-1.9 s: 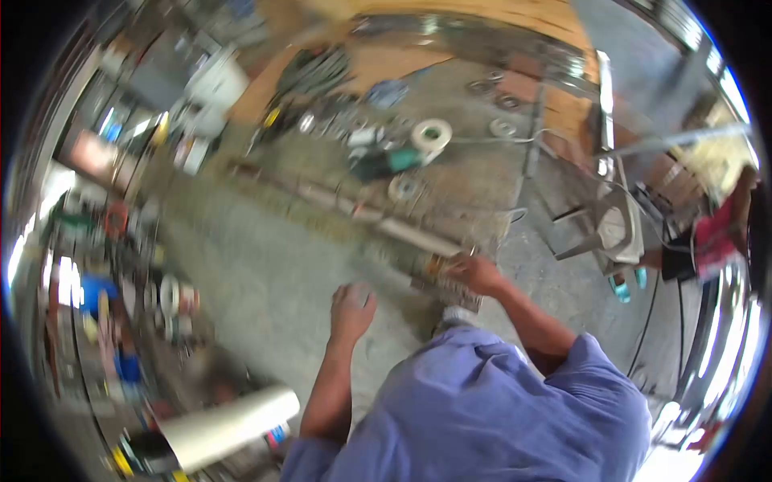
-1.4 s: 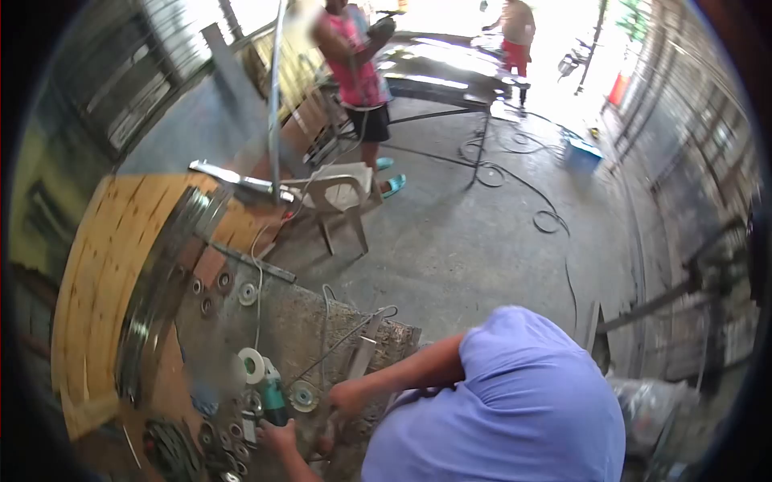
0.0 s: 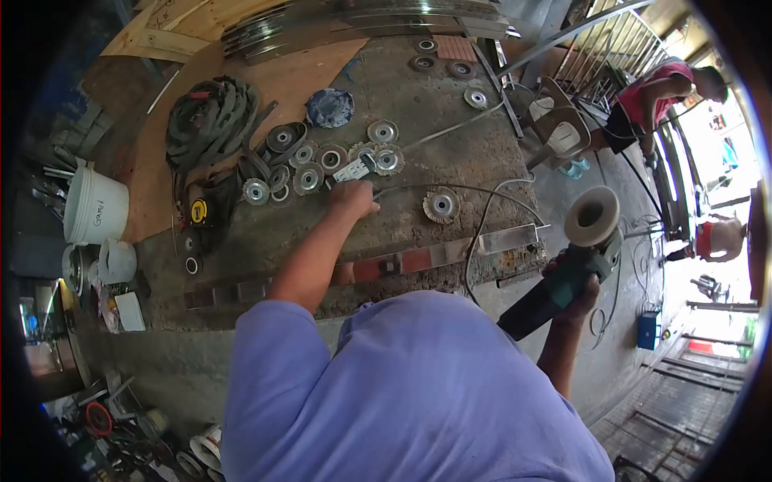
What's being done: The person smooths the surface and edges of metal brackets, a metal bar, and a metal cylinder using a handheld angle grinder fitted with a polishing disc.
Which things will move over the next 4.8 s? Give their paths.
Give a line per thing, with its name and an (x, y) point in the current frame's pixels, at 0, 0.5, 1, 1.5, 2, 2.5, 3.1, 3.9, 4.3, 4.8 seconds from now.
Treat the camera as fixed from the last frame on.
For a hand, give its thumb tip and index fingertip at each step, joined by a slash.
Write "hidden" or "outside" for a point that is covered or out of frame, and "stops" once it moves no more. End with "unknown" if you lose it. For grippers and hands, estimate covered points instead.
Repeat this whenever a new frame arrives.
green angle grinder with polishing disc: (569, 275) (560, 275) (560, 277) (544, 272) (549, 262) (542, 262) (482, 234) (470, 231) (480, 231) (499, 252)
small green polishing compound block: hidden hidden hidden hidden hidden hidden (356, 197) (397, 191) (413, 201) (359, 226)
left hand: (372, 204)/(363, 192) (322, 171)/(313, 165) (345, 161)/(335, 164) (358, 169)/(349, 159) (355, 168)/(341, 171) (351, 173)/(342, 165) (347, 193)/(357, 177) (411, 200)/(400, 179) (423, 210)/(411, 185) (370, 232)/(361, 213)
right hand: (595, 280)/(575, 245) (584, 277)/(564, 246) (579, 276)/(559, 248) (562, 268)/(541, 246) (562, 263)/(542, 240) (552, 256)/(554, 229) (461, 243)/(492, 192) (449, 246)/(488, 197) (466, 232)/(487, 194) (526, 243)/(486, 217)

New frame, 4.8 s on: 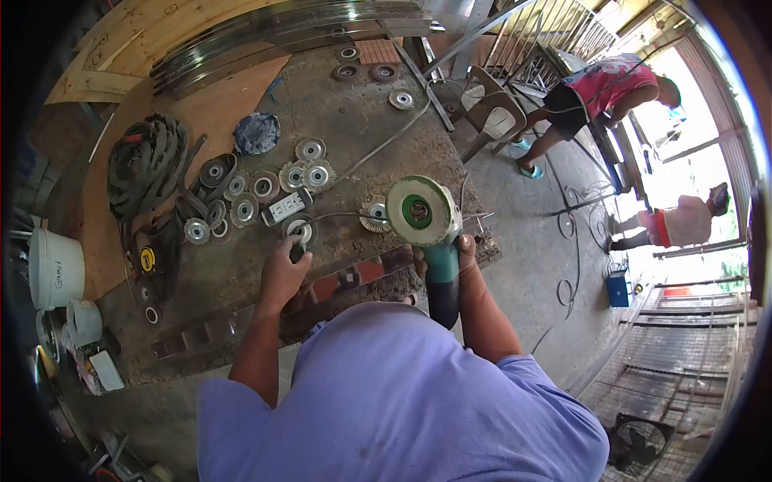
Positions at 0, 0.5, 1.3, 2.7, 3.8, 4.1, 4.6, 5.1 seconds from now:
green angle grinder with polishing disc: (439, 253) (443, 243) (463, 251) (459, 247) (457, 247) (448, 235) (393, 235) (396, 235)
small green polishing compound block: (297, 251) (295, 247) hidden hidden hidden hidden (309, 221) (323, 216)
white power strip: (286, 207) (286, 207) (295, 203) (297, 204) (305, 210) (291, 215) stops
left hand: (308, 255)/(298, 237) (301, 249)/(300, 245) (286, 205)/(284, 199) (297, 201)/(286, 195) (301, 205)/(294, 201) (294, 230)/(287, 216) (292, 208)/(302, 198) (323, 209)/(323, 203)
right hand: (464, 240)/(419, 220) (447, 234)/(437, 218) (468, 243)/(459, 226) (462, 241)/(450, 224) (453, 236)/(467, 213) (439, 233)/(452, 201) (372, 250)/(403, 196) (376, 252)/(409, 202)

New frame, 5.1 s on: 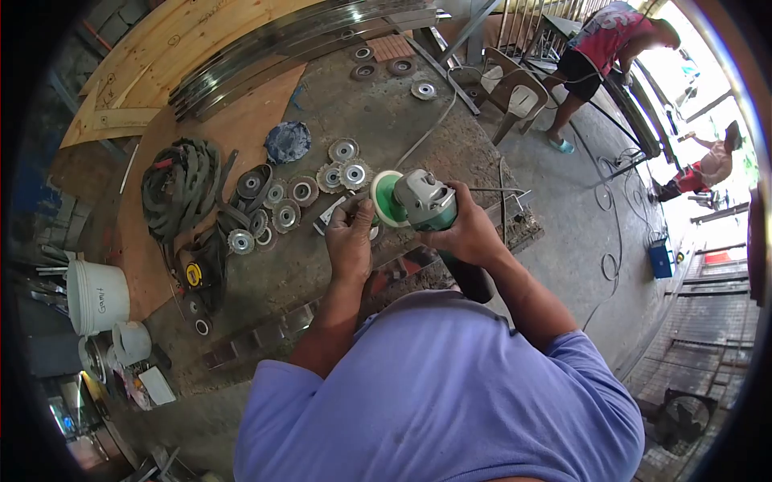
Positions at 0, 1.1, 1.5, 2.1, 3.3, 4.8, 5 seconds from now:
green angle grinder with polishing disc: (439, 219) (484, 234) (517, 230) (529, 238) (675, 156) (563, 183) (560, 190)
long shiny metal bar: (367, 286) (367, 286) (367, 286) (367, 286) (427, 243) (434, 266) (436, 261)
small green polishing compound block: (365, 210) hidden hidden (332, 266) stops
white power strip: (332, 214) (332, 214) (332, 214) (341, 210) (351, 223) stops
left hand: (365, 202)/(364, 197) (337, 253)/(324, 245) (370, 211)/(365, 205) (328, 201)/(320, 194) (469, 225)/(463, 215) (486, 224)/(472, 232) (485, 225)/(470, 233)
right hand: (421, 238)/(448, 186) (505, 221)/(464, 206) (537, 227)/(509, 209) (540, 231)/(527, 214) (659, 166)/(689, 156) (581, 192)/(552, 165) (577, 193)/(545, 175)

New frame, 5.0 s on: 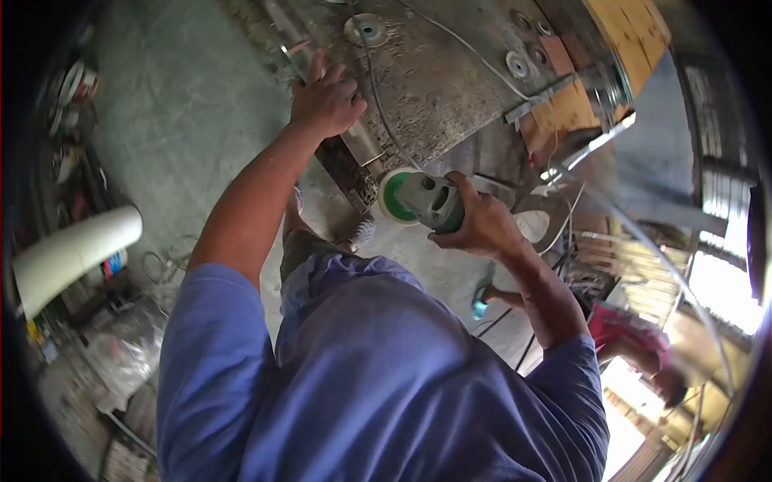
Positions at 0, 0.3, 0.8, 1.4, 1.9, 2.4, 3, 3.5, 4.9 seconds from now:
green angle grinder with polishing disc: (434, 204) (417, 183) (407, 182) (415, 163) (435, 176) (412, 188) (409, 185) (504, 205) (359, 241)
long shiny metal bar: (308, 66) (301, 82) (294, 78) (289, 78) (294, 75) (293, 79) (295, 75) (322, 58) (332, 61)
left hand: (358, 99)/(345, 88) (356, 102)/(345, 90) (357, 105)/(346, 92) (356, 107)/(349, 96) (356, 103)/(348, 91) (356, 104)/(347, 90) (356, 104)/(347, 91) (351, 111)/(343, 86) (330, 135)/(354, 115)
right hand: (436, 239)/(452, 176) (425, 218)/(426, 151) (419, 217)/(415, 152) (427, 197)/(421, 132) (446, 211)/(446, 146) (424, 222)/(425, 156) (420, 216)/(421, 152) (492, 234)/(522, 196) (390, 231)/(361, 220)

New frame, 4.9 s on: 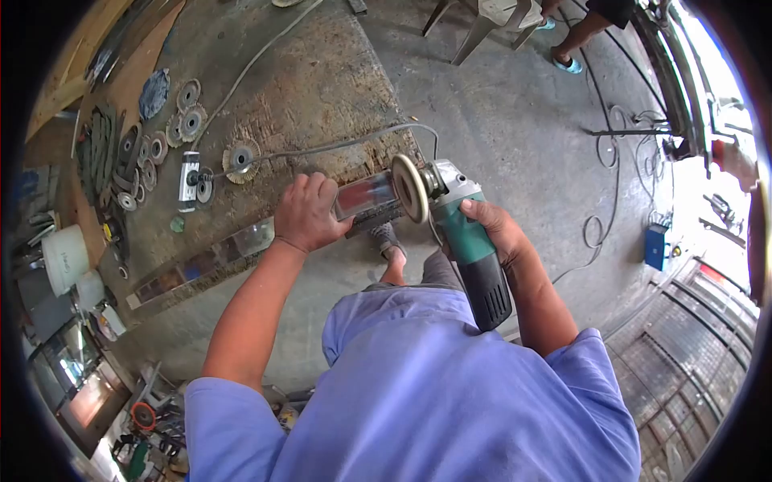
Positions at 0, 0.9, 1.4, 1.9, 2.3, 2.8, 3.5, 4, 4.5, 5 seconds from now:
green angle grinder with polishing disc: (462, 231) (465, 231) (463, 233) (465, 257) (462, 253) (469, 246) (434, 183) (442, 194) (486, 270) (472, 236)
right hand: (464, 201)/(443, 215) (463, 200)/(447, 214) (460, 205)/(445, 214) (459, 237)/(451, 226) (462, 230)/(443, 221) (456, 275)/(490, 220) (441, 220)/(463, 164) (448, 231)/(476, 178) (469, 296)/(510, 254) (463, 271)/(501, 219)

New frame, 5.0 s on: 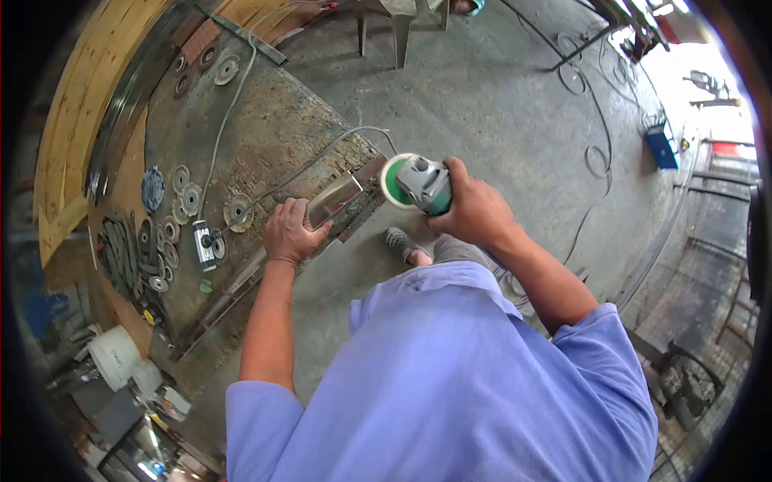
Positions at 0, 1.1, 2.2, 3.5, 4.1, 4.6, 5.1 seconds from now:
green angle grinder with polishing disc: (428, 188) (363, 178) (380, 173) (346, 185) (411, 219) (504, 175) (520, 130)
long shiny metal bar: (262, 260) (257, 265) (260, 261) (255, 267) (260, 260) (283, 239) (252, 268)
left hand: (329, 224)/(306, 207) (325, 226)/(303, 212) (327, 223)/(303, 210) (321, 225)/(299, 210) (322, 221)/(300, 207) (333, 219)/(307, 183) (228, 257)/(222, 259)
right hand: (433, 221)/(448, 163) (377, 207)/(381, 156) (397, 205)/(394, 158) (365, 219)/(358, 164) (417, 250)/(428, 193) (514, 148)/(492, 148) (546, 105)/(501, 101)

